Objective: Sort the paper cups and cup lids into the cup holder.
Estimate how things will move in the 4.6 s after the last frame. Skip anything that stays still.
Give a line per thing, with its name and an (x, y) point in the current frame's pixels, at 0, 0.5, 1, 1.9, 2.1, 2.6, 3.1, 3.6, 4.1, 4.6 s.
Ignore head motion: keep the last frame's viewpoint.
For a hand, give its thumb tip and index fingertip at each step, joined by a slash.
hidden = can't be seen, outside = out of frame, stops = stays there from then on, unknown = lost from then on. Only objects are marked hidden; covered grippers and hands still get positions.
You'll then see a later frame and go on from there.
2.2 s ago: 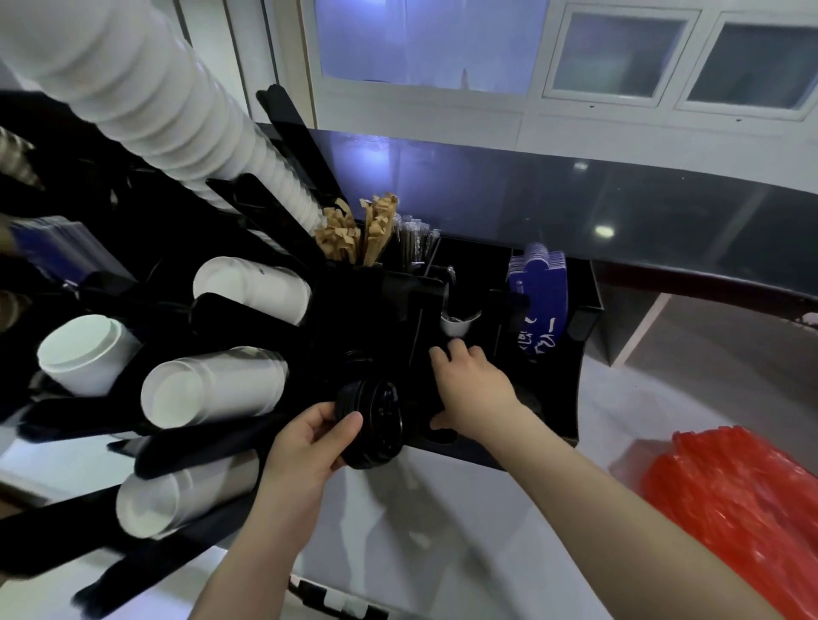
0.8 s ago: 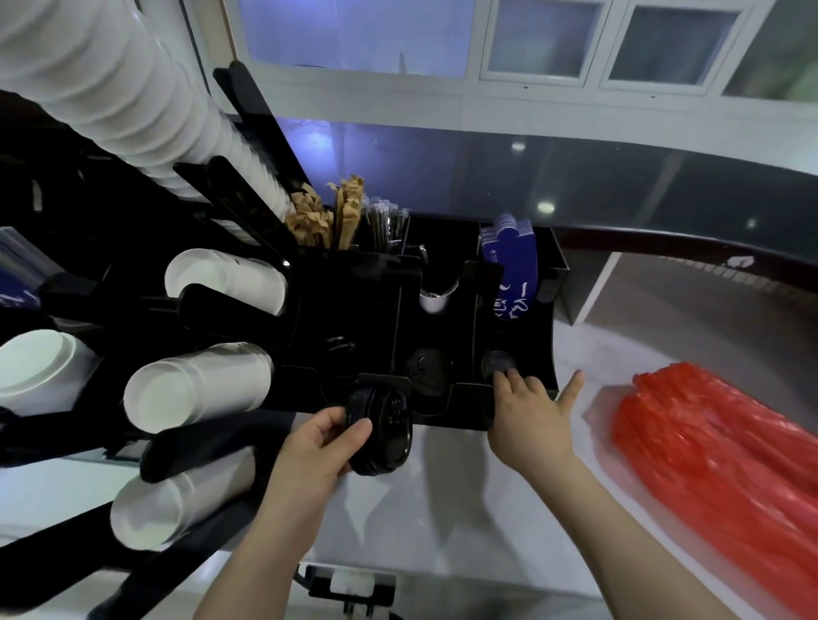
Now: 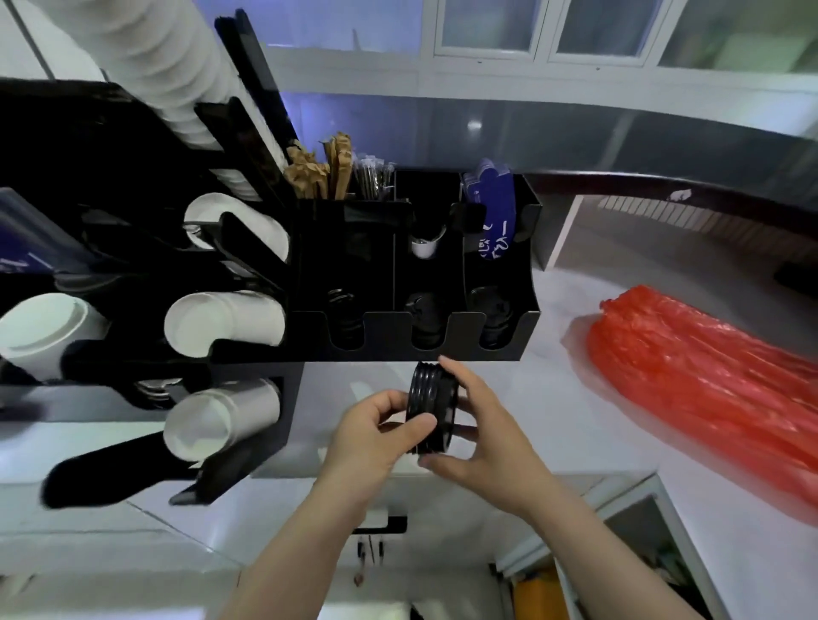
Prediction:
stack of black cup lids: (432, 408) outside outside outside (38, 352) (34, 347) stops
stack of white cup lids: hidden (54, 336) (54, 336) (54, 336) (54, 336) (54, 336) (54, 336) (47, 331) (35, 316) (43, 330)
left hand: (425, 415)/(430, 404) outside outside outside outside/(4, 359) (9, 439)/(10, 358) (7, 440)/(23, 361) (9, 427)/(24, 359) (7, 428)/(16, 358) outside/(11, 359)
right hand: (416, 458)/(438, 356) outside/(405, 543) outside (90, 397)/(94, 319) (141, 380)/(133, 312) (164, 392)/(159, 330) (145, 392)/(162, 330) (22, 368)/(77, 286) (12, 353)/(59, 277) (21, 365)/(61, 289)

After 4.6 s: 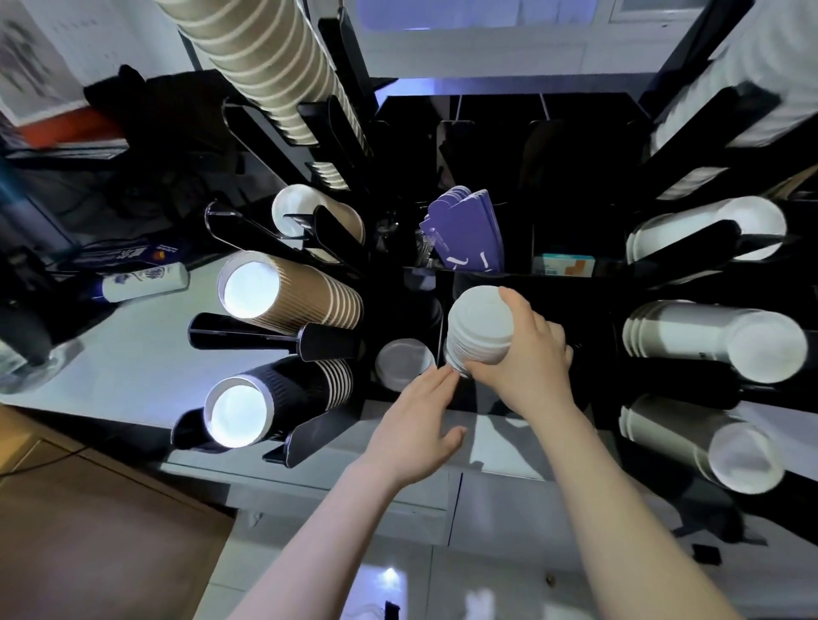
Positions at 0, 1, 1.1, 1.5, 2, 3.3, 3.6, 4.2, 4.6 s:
stack of white cup lids: (479, 327) (396, 322) (388, 322) (387, 322) (392, 337) (400, 343) stops
few white cup lids: hidden (473, 333) (473, 333) (473, 333) (473, 333) (473, 333) (473, 333) (473, 333) (457, 327)
left hand: (466, 421)/(464, 354) (409, 386)/(378, 314) (403, 386)/(380, 317) (397, 384)/(384, 318) (404, 394)/(408, 340) (422, 398)/(421, 337) (424, 395)/(421, 338) (407, 399)/(406, 344) (405, 385)/(394, 327)
right hand: (465, 360)/(500, 288) (413, 351)/(413, 288) (410, 345)/(403, 289) (420, 349)/(416, 295) (418, 359)/(408, 335) (460, 391)/(469, 327) (469, 396)/(468, 331) (455, 351)/(485, 309) (450, 352)/(472, 306)

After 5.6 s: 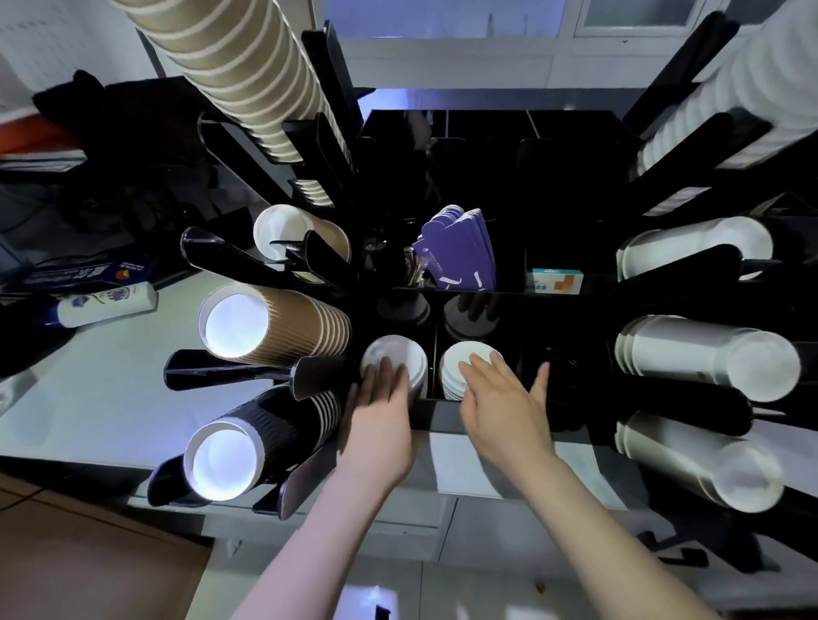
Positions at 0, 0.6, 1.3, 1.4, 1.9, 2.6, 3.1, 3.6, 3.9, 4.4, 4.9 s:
left hand: (398, 417)/(400, 356) (429, 441)/(411, 368) (490, 470)/(492, 367) (508, 454)/(519, 351) (720, 214)/(707, 100) outside outside outside outside outside outside
right hand: (468, 386)/(459, 361) (462, 415)/(459, 362) (558, 454)/(547, 389) (614, 453)/(601, 386) outside outside outside outside outside outside outside

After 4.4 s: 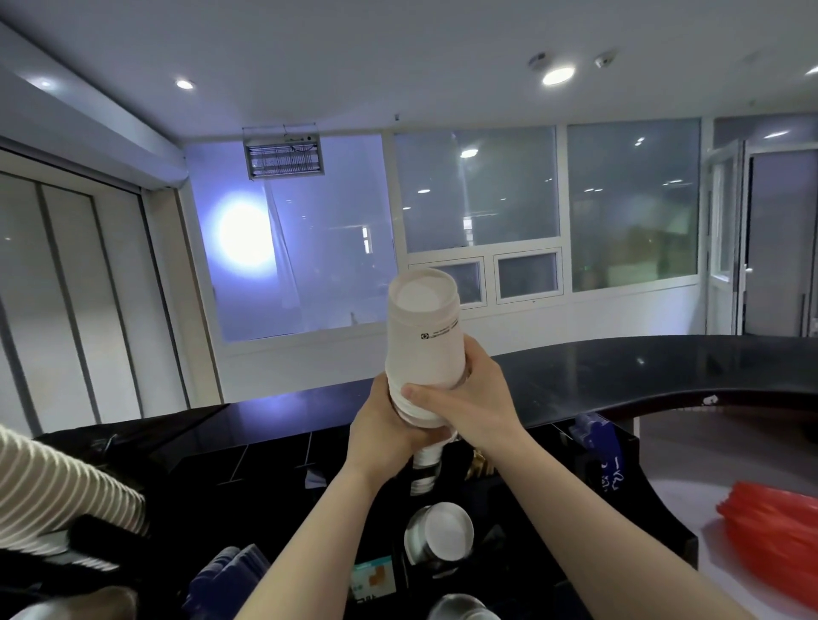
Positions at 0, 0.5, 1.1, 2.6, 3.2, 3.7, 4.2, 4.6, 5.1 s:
short stack of white paper cups: (424, 341) (439, 330) (521, 440) (443, 519) stops
stack of white paper cups: (413, 400) (413, 400) (413, 400) (413, 400) (419, 387) (436, 375) (470, 488) (533, 557) (500, 608)
left hand: (455, 435)/(418, 372) (447, 439)/(419, 370) (493, 536)/(439, 417) (396, 515)/(366, 457) (445, 465)/(389, 394) (430, 452)/(388, 384) (459, 591)/(411, 484) outside/(470, 560) outside/(419, 588)
right hand: (403, 394)/(432, 340) (409, 392)/(445, 322) (456, 510)/(473, 430) (428, 446)/(462, 385) (397, 434)/(425, 382) (398, 435)/(430, 363) (432, 557)/(445, 471) outside/(535, 522) outside/(495, 570)

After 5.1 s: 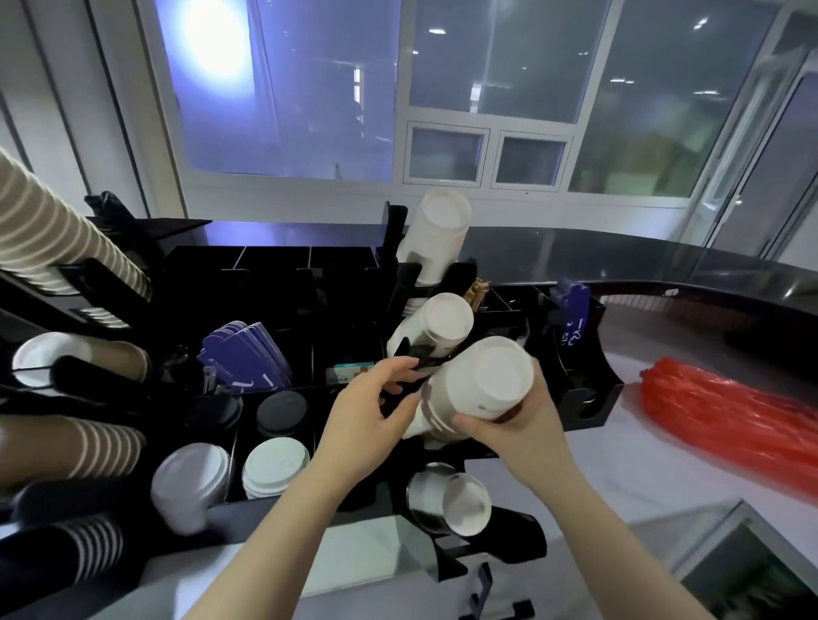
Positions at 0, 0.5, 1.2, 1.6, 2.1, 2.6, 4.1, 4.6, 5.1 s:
stack of white paper cups: (477, 389) (461, 403) (457, 415) stops
stack of white paper cups: (435, 233) (435, 233) (435, 233) (429, 227) (445, 228) (441, 224) (465, 218) (473, 194) (462, 224)
left hand: (417, 396)/(421, 360) (387, 391)/(397, 366) (377, 316)/(374, 279) (406, 283)/(386, 234) (419, 291)/(395, 247) (423, 289)/(400, 247) (429, 267)/(400, 226) (417, 241)/(399, 210) (402, 270)/(380, 238)
right hand: (453, 422)/(492, 350) (444, 418)/(470, 357) (458, 277)/(477, 246) (410, 258)/(433, 219) (423, 244)/(444, 203) (425, 244)/(446, 205) (428, 250)/(453, 220) (433, 240)/(464, 198) (413, 286)/(431, 237)

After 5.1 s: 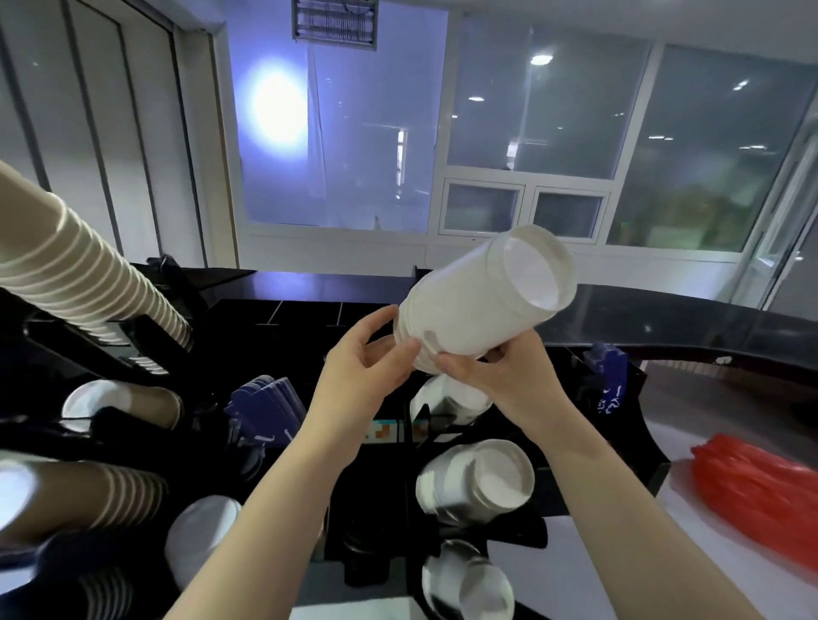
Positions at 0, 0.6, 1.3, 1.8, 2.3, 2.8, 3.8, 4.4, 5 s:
stack of white paper cups: (483, 299) (383, 454) outside outside (479, 607) (488, 616) stops
left hand: (420, 343)/(403, 307) (333, 489)/(320, 446) outside/(355, 582) outside/(378, 618) (337, 614)/(336, 566) (375, 547)/(381, 516) (413, 429)/(429, 405) (440, 492)/(440, 458) (442, 490)/(437, 464)
right hand: (431, 360)/(453, 308) (395, 510)/(435, 407) outside/(592, 579) outside/(637, 596) outside/(498, 552) (521, 547)/(525, 534) (496, 411)/(505, 410) (468, 526)/(490, 450) (488, 527)/(485, 455)

